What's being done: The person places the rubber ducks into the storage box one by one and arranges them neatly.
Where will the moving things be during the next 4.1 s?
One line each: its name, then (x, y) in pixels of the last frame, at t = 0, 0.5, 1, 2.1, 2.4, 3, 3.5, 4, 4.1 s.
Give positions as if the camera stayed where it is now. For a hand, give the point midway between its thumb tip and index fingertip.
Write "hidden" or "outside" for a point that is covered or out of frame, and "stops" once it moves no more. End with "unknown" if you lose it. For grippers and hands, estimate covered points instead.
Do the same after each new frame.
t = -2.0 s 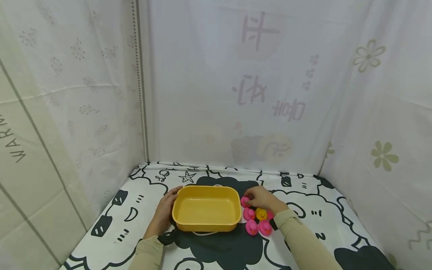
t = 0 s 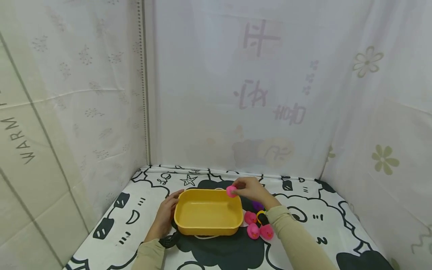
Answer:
pink rubber duck: (232, 191) (210, 198) (201, 200) (191, 207) stops
right hand: (226, 192) (204, 198) (195, 200) (184, 207) (183, 205) (194, 195) (208, 191) (232, 191) (236, 191)

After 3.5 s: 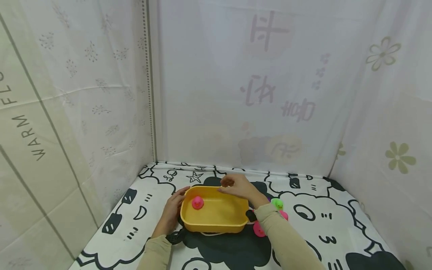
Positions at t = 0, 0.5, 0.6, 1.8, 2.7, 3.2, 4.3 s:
right hand: (214, 188) (238, 189) (242, 189) (263, 202) (261, 203) (261, 203) (260, 196)

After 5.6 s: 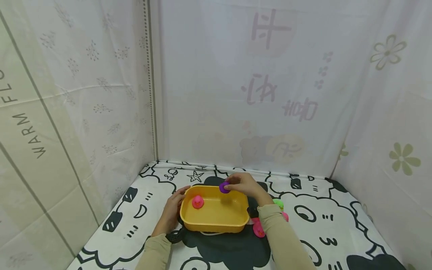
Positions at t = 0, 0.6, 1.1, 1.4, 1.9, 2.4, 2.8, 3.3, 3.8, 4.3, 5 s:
purple rubber duck: (225, 187) (213, 199) (210, 203) stops
right hand: (220, 186) (206, 198) (203, 202) (203, 203) (203, 205) (206, 199) (214, 193) (246, 192) (274, 197) (276, 205) (274, 205)

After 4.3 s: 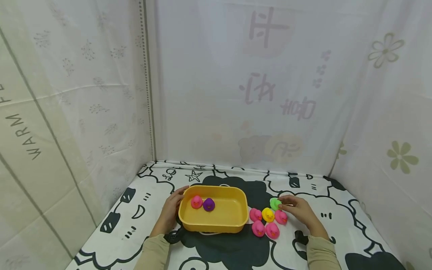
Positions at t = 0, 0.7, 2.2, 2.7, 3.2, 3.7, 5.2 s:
green rubber duck: (275, 203) (276, 203) (273, 197) (261, 196) (246, 187) (228, 189) (219, 205)
right hand: (274, 204) (273, 204) (270, 195) (258, 194) (242, 185) (221, 187) (213, 204)

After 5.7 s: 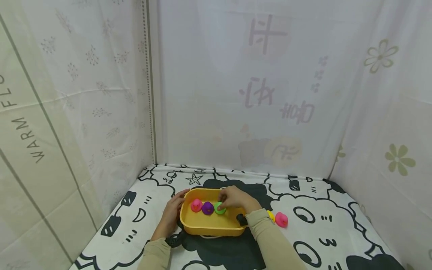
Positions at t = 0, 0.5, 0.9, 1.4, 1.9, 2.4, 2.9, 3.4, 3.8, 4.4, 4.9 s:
right hand: (213, 208) (210, 202) (211, 200) (221, 197) (251, 195) (267, 209) (268, 211) (266, 216) stops

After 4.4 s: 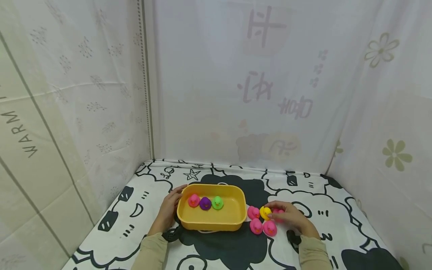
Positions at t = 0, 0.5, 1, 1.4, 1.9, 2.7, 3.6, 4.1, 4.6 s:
yellow rubber duck: (265, 213) (265, 213) (266, 213) (266, 212) (267, 209) (268, 208) (264, 201) (252, 202) (241, 200)
right hand: (262, 212) (262, 212) (262, 212) (263, 211) (264, 207) (265, 206) (260, 199) (250, 201) (238, 199)

